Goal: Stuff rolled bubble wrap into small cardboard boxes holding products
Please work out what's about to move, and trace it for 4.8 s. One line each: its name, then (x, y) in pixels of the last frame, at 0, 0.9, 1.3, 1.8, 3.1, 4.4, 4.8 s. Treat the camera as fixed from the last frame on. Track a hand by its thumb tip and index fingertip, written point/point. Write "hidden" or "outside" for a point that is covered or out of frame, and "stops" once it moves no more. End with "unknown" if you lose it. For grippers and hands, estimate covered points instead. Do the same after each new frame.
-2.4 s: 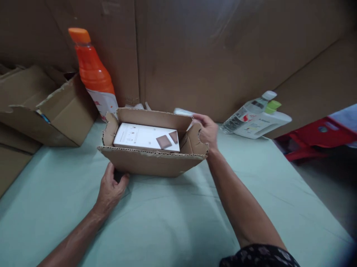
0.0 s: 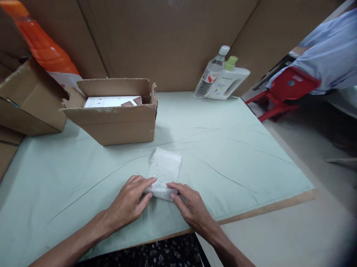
clear bubble wrap sheet: (164, 177) (156, 177) (142, 184) (139, 188) (154, 184) (134, 177) (105, 120)
left hand: (149, 190)/(158, 179) (146, 181)/(148, 168) (148, 193)/(152, 181) (142, 197)/(150, 185) (152, 191)/(156, 171) (130, 179)/(139, 157) (133, 153)/(139, 148)
right hand: (175, 192)/(168, 185) (165, 189)/(160, 182) (159, 193)/(155, 187) (172, 185)/(167, 170) (161, 192)/(155, 182) (157, 181)/(153, 178) (170, 146)/(167, 137)

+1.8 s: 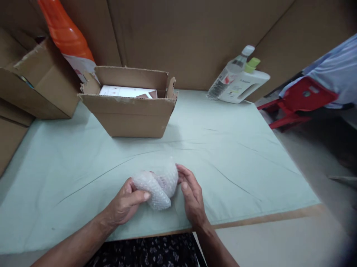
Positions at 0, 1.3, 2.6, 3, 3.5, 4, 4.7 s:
clear bubble wrap sheet: (157, 185) (166, 183) (158, 180) (180, 145) (164, 82) (163, 89) (163, 94)
left hand: (152, 193)/(159, 182) (159, 188)/(165, 168) (137, 174)/(147, 153) (141, 147)/(147, 143) stops
right hand: (182, 184)/(176, 169) (169, 189)/(164, 179) (166, 179)/(162, 175) (189, 144)/(187, 135) (169, 75)/(169, 64) (164, 79)/(168, 81) (166, 96)/(158, 92)

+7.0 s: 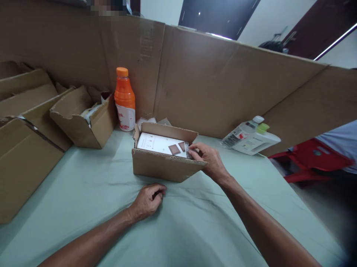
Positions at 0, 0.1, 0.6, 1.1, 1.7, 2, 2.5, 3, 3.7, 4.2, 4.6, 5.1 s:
open cardboard box with white product carton: (166, 155) (166, 155) (166, 156) (166, 155) (167, 153) (167, 153) (171, 173) (38, 181) (43, 166) (41, 163) stops
clear bubble wrap sheet: (190, 152) (190, 152) (55, 128) stops
left hand: (159, 195)/(167, 193) (160, 195)/(167, 193) (160, 195)/(168, 193) (158, 192)/(166, 191) (139, 174)/(129, 158) (141, 170)/(135, 154) (136, 203)/(130, 180) (60, 228)/(23, 221) (70, 211)/(35, 205) (71, 210)/(36, 202) (66, 214)/(37, 204) (8, 211)/(14, 204)
right hand: (191, 151)/(187, 151) (190, 151)/(187, 151) (199, 154)/(195, 153) (211, 160)/(201, 155) (197, 173)/(193, 166) (188, 174)/(188, 164) (190, 196)/(192, 183) (97, 168)/(104, 147) (95, 171)/(96, 157) (84, 195)/(87, 177) (83, 199)/(86, 181) (78, 209)/(81, 184)

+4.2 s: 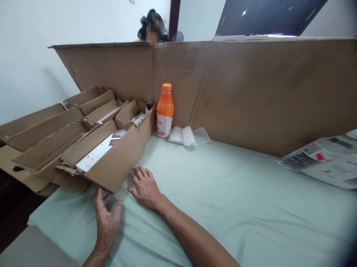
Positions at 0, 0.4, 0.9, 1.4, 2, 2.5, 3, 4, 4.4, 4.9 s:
left hand: (119, 199)/(101, 185) (116, 200)/(101, 187) (92, 186)/(93, 182) (98, 187)/(101, 182) (102, 179)/(105, 176) (99, 174)/(101, 170) (81, 168)/(79, 156) (114, 134)/(118, 128) (120, 131)/(124, 132) (124, 131)/(123, 133)
right hand: (128, 189)/(131, 174) (127, 192)/(130, 177) (124, 199)/(127, 179) (125, 198)/(127, 180) (126, 197)/(128, 180) (127, 197)/(124, 178) (127, 196)/(126, 182) stops

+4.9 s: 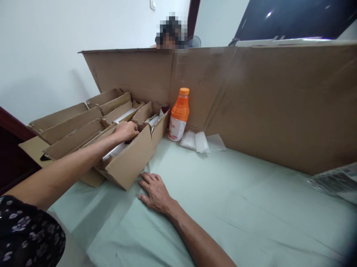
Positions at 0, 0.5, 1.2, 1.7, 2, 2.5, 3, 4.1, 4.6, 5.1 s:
clear bubble wrap sheet: (137, 132) (136, 128) (136, 135) (146, 143) (143, 143) (146, 148) (148, 148) (197, 146) (190, 150) (190, 150)
left hand: (138, 133)/(136, 135) (131, 124)/(132, 127) (134, 137)/(134, 139) (150, 161)/(153, 165) (147, 158)/(150, 160) (154, 177)/(158, 179) (158, 186)/(165, 185) (109, 120)/(111, 125) (110, 134)/(111, 134) (95, 129)/(94, 130)
right hand: (138, 198)/(137, 183) (138, 197)/(137, 183) (142, 186)/(141, 177) (149, 176)/(147, 174) (149, 175)/(147, 173) (148, 180)/(144, 181) (151, 176)/(149, 180) (183, 151)/(186, 145) (183, 155)/(181, 152) (184, 151)/(182, 149)

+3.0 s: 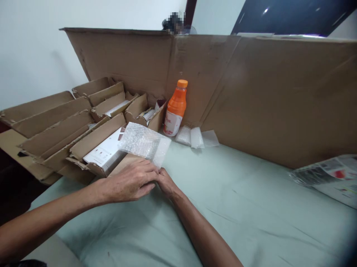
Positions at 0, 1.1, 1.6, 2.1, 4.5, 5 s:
clear bubble wrap sheet: (144, 144) (197, 143) (192, 150) stops
clear bubble wrap sheet: hidden hidden hidden (87, 124) (193, 137) (178, 128)
left hand: (153, 183)/(161, 182) (99, 112)/(101, 117) (101, 128)/(102, 127) (83, 121)/(82, 123) unknown
right hand: (146, 172)/(144, 176) (179, 146)/(182, 141) (178, 150)/(177, 147) (180, 146)/(178, 144) (188, 146)/(191, 141) (168, 128)/(180, 109)

